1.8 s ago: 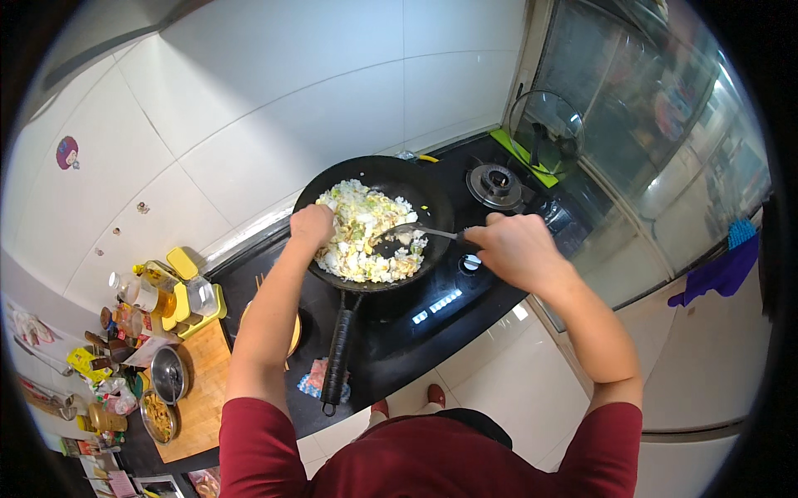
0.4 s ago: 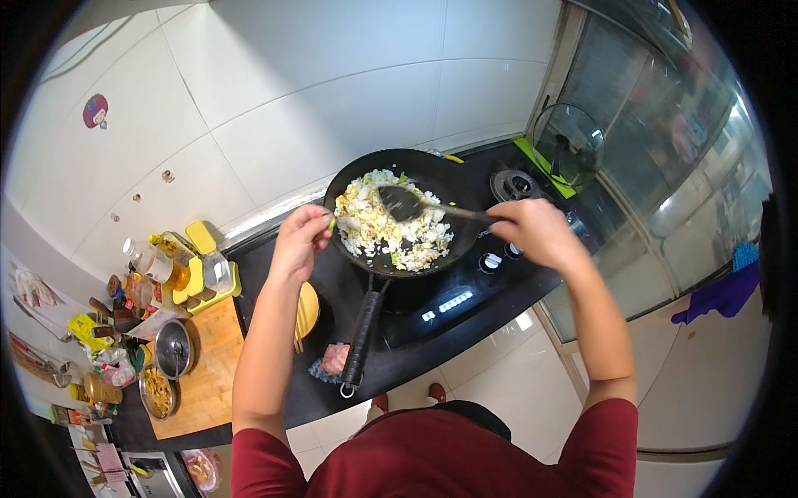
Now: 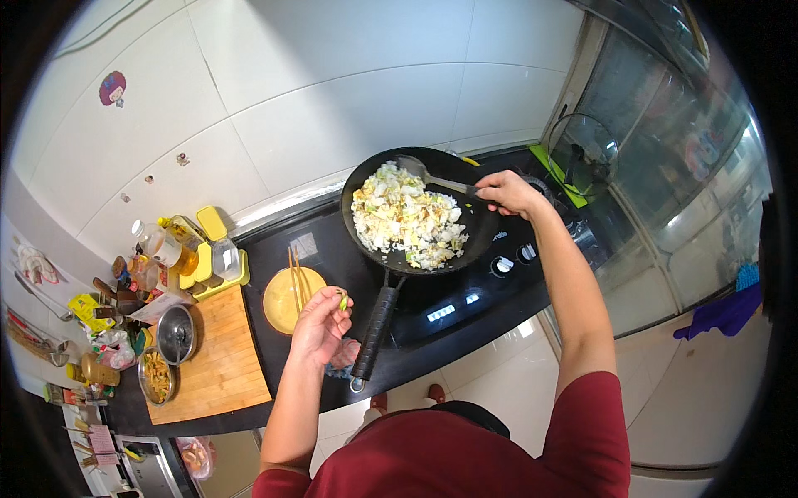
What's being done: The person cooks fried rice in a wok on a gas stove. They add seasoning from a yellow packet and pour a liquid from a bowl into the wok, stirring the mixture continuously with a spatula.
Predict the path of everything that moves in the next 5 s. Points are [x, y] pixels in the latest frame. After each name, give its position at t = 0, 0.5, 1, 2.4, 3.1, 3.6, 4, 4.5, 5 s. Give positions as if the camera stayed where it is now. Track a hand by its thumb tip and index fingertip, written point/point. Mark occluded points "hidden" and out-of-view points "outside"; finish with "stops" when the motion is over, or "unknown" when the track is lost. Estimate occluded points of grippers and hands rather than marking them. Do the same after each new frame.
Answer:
metal spatula with black handle: [451, 184] [459, 230] [448, 232] [395, 257] [488, 194] [455, 219] [469, 256] [456, 188] [467, 208]
small green vegetable piece: [343, 303] [339, 303] [301, 316] hidden hidden hidden hidden hidden hidden
left hand: [336, 295]/[338, 293] [330, 298]/[333, 293] [289, 315]/[289, 310] [332, 342]/[333, 331] [375, 326]/[383, 319] stops
right hand: [480, 195]/[475, 195] [523, 250]/[507, 231] [493, 259]/[486, 239] [450, 285]/[442, 268] [515, 201]/[511, 199] [502, 241]/[490, 221] [513, 278]/[496, 258] [496, 211]/[484, 195] [510, 230]/[501, 212]

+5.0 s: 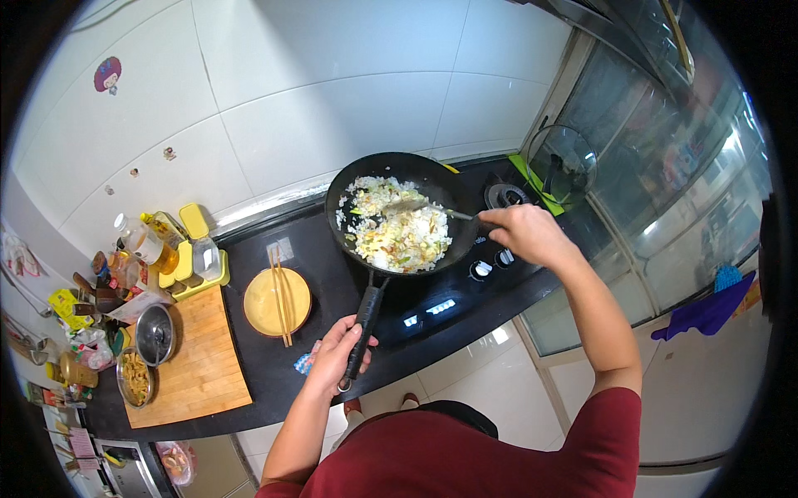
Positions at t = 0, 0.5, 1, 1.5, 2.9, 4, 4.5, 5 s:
metal spatula with black handle: [453, 213] [405, 194] [473, 244] [469, 209] [450, 207] [451, 219] [440, 193] [426, 242]
right hand: [494, 234]/[485, 217] [442, 206]/[433, 197] [530, 265]/[512, 249] [507, 227]/[502, 213] [488, 228]/[481, 210] [487, 238]/[482, 225] [465, 202]/[457, 200] [481, 269]/[465, 248]

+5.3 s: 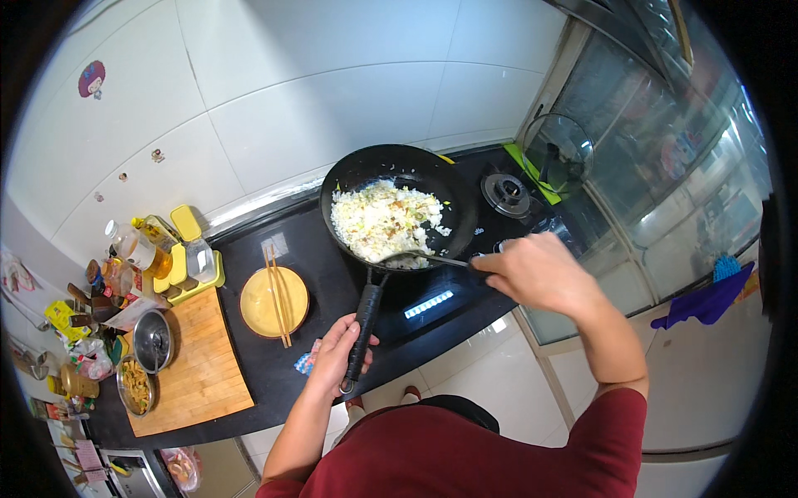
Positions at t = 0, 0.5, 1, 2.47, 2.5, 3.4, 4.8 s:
metal spatula with black handle: [446, 260] [472, 199] [476, 197] [462, 220] [458, 225] [458, 248] [427, 209]
right hand: [494, 278]/[482, 259] [517, 217]/[510, 205] [513, 214]/[506, 205] [496, 224]/[488, 217] [493, 230]/[485, 223] [496, 243]/[487, 239] [481, 229]/[472, 215]

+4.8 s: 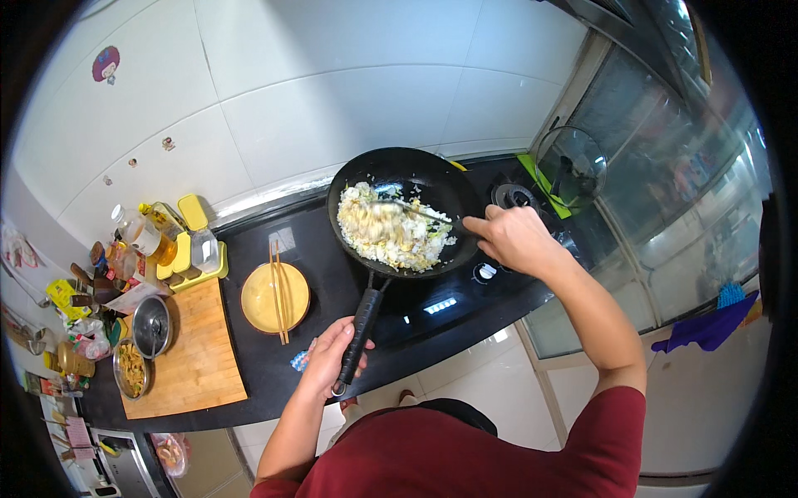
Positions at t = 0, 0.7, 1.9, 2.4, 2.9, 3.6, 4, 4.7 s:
metal spatula with black handle: [431, 217] [453, 210] [408, 206] [437, 268] [484, 213] [463, 247] [452, 223] [467, 243]
left hand: [349, 323]/[364, 321] [346, 324]/[361, 320] [338, 335]/[353, 327] [353, 344]/[364, 330] [335, 347]/[345, 335] [333, 337]/[340, 326] [332, 347]/[332, 332] [314, 361]/[320, 349]
right hand: [486, 240]/[477, 225] [493, 232]/[482, 214] [444, 223]/[435, 209] [481, 292]/[476, 276] [510, 236]/[509, 233] [519, 283]/[507, 260] [485, 245]/[479, 233] [522, 277]/[509, 256]

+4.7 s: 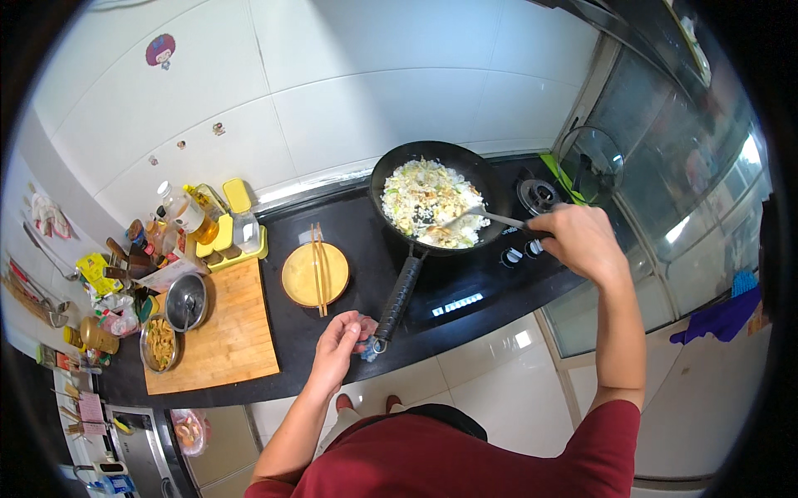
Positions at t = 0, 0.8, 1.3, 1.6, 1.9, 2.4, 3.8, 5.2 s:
metal spatula with black handle: [499, 218] [468, 242] stops
yellow seasoning packet: [98, 273] [98, 273] [98, 273] [110, 268] [87, 271] [131, 331] [448, 156] [475, 152]
left hand: [356, 322]/[361, 315] [195, 337]/[195, 325] [112, 318]/[109, 314] [102, 267]/[96, 266] [80, 278]/[79, 277] [105, 304]/[119, 295] [352, 266]/[353, 258] [483, 182]/[481, 187]
right hand: [547, 245]/[535, 227] [216, 324]/[209, 317] [149, 369]/[147, 364] [162, 360]/[163, 356] [161, 357]/[161, 350] [177, 325]/[172, 328] [477, 167]/[489, 169] [494, 168]/[498, 172]

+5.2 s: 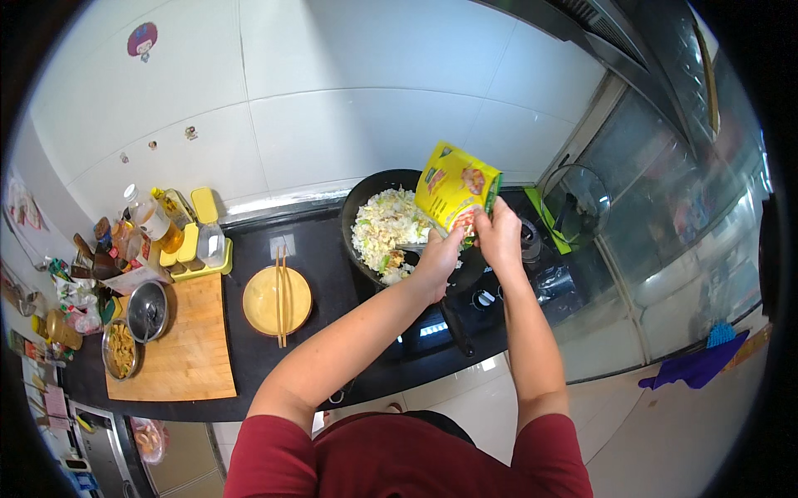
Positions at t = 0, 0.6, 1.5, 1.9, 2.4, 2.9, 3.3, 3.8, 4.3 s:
metal spatula with black handle: [445, 305] [445, 305] [445, 305] [445, 305] [445, 305] [437, 279] [445, 262] [405, 251] [486, 245]
yellow seasoning packet: [456, 188] [484, 187] [446, 190] [486, 196] [471, 199] [310, 183] [206, 262] [201, 269] [194, 265]
left hand: [462, 225]/[459, 227] [481, 243]/[474, 247] [356, 317]/[362, 295] [389, 283]/[381, 262] [434, 225]/[429, 224] [295, 229]/[293, 222] [207, 296]/[208, 289] [189, 292]/[188, 293] [210, 290]/[196, 285]
right hand: [475, 210]/[479, 214] [503, 206]/[509, 213] [471, 215]/[473, 214] [495, 231]/[490, 224] [463, 246]/[451, 241] [449, 330]/[458, 302] [490, 302]/[484, 282] [439, 293]/[441, 275] [515, 256]/[508, 254]

